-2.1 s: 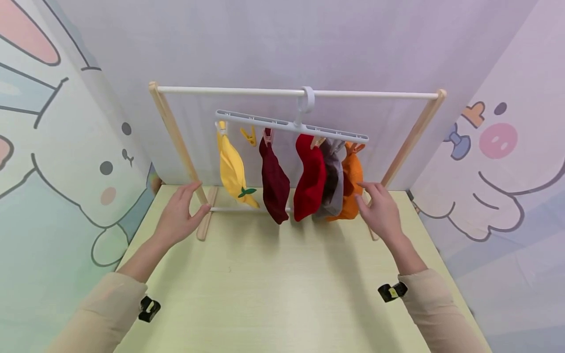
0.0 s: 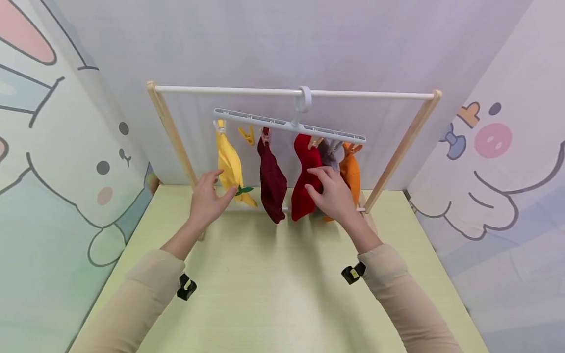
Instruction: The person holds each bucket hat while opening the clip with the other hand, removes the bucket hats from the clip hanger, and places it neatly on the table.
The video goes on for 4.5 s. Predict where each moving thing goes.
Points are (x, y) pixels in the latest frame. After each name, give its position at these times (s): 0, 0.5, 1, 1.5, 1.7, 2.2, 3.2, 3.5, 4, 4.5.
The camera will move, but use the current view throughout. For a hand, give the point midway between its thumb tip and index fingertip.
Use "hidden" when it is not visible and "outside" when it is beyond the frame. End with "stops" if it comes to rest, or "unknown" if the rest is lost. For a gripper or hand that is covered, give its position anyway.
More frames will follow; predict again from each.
yellow bucket hat: (230, 168) (230, 168) (231, 165) (233, 167) (233, 168) (233, 177) (233, 192) (235, 195) (236, 200) (237, 203)
left hand: (226, 179) (230, 178) (234, 175) (230, 176) (230, 178) (229, 185) (226, 199) (226, 202) (228, 208) (230, 211)
right hand: (308, 179) (297, 176) (289, 175) (282, 175) (280, 174) (274, 174) (263, 171) (258, 170) (251, 169) (246, 168)

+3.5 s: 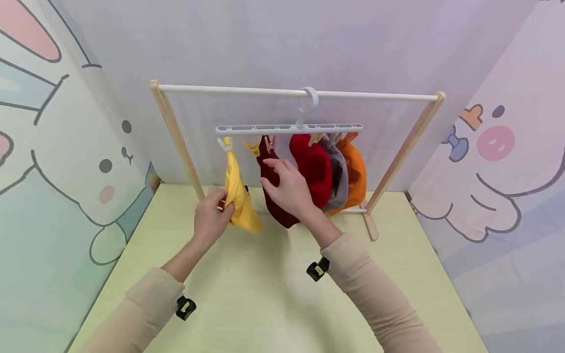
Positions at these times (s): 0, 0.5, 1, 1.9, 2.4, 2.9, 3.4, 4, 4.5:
yellow bucket hat: (238, 195) (240, 200) (241, 203) (245, 213) (247, 217) (250, 219) (249, 220) (246, 218) (245, 217)
left hand: (229, 202) (231, 208) (233, 211) (236, 220) (241, 224) (244, 227) stops
right hand: (262, 170) (255, 169) (250, 168) (235, 167) (233, 164) (231, 165) stops

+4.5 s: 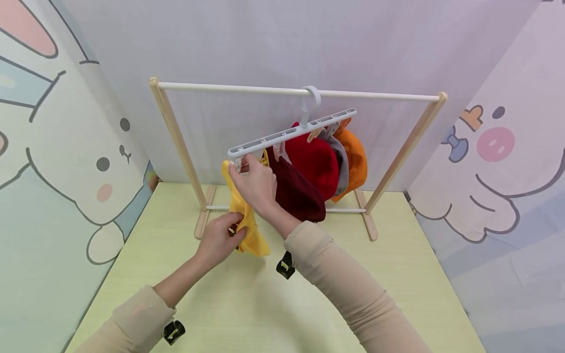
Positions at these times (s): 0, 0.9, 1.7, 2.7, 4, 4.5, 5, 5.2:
yellow bucket hat: (246, 217) (243, 213) (238, 216) (241, 242) (221, 236) (209, 241) (191, 249) (182, 250)
left hand: (244, 229) (243, 232) (232, 234) (230, 232) (207, 228) (195, 231) (176, 235) (167, 236)

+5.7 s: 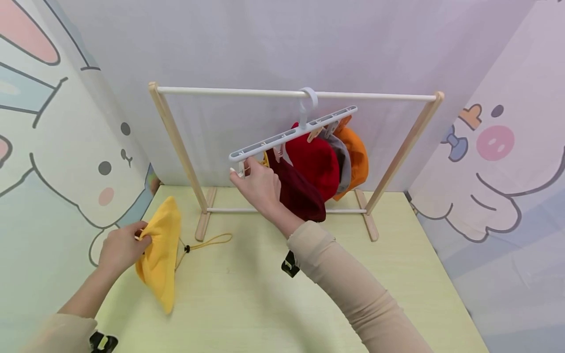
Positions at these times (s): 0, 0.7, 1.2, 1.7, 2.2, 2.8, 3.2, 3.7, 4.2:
yellow bucket hat: (161, 252) (152, 255) (154, 260) (151, 263) (151, 248) (145, 249) (138, 251) (135, 254) (137, 258)
left hand: (143, 237) (136, 238) (149, 240) (153, 244) (157, 247) (159, 249) (157, 251) (157, 251) (164, 256)

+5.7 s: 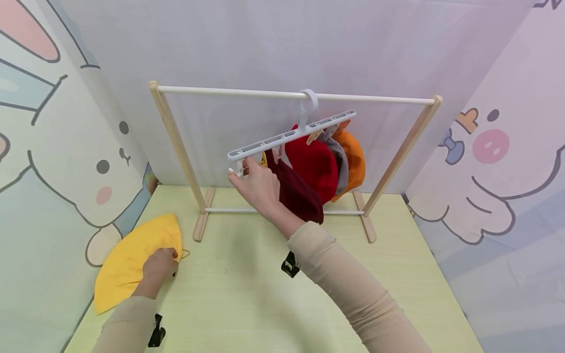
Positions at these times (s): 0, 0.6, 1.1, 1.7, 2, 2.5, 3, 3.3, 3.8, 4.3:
left hand: (170, 266) (171, 265) (172, 264) (174, 260) (179, 257) (187, 247) (198, 241) (202, 238) (208, 236) (213, 227)
right hand: (234, 172) (233, 169) (232, 167) (231, 164) (231, 163) (230, 159) (232, 158) (232, 157) (232, 154) (236, 155)

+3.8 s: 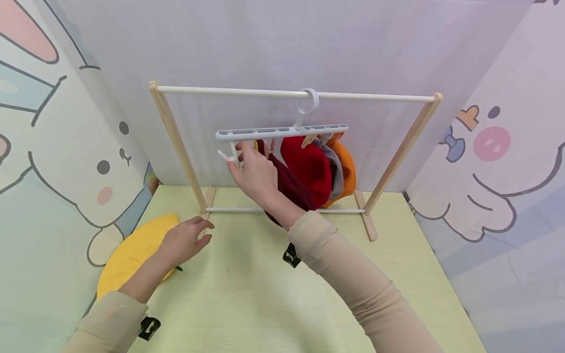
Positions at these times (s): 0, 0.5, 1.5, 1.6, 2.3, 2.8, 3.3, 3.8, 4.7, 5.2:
left hand: (207, 236) (213, 227) (230, 215) (232, 215) (245, 212) (260, 199) (269, 191) (277, 181) (282, 164) (275, 165)
right hand: (231, 154) (234, 155) (261, 167) (265, 170) (281, 184) (297, 183) (304, 184) (311, 184) stops

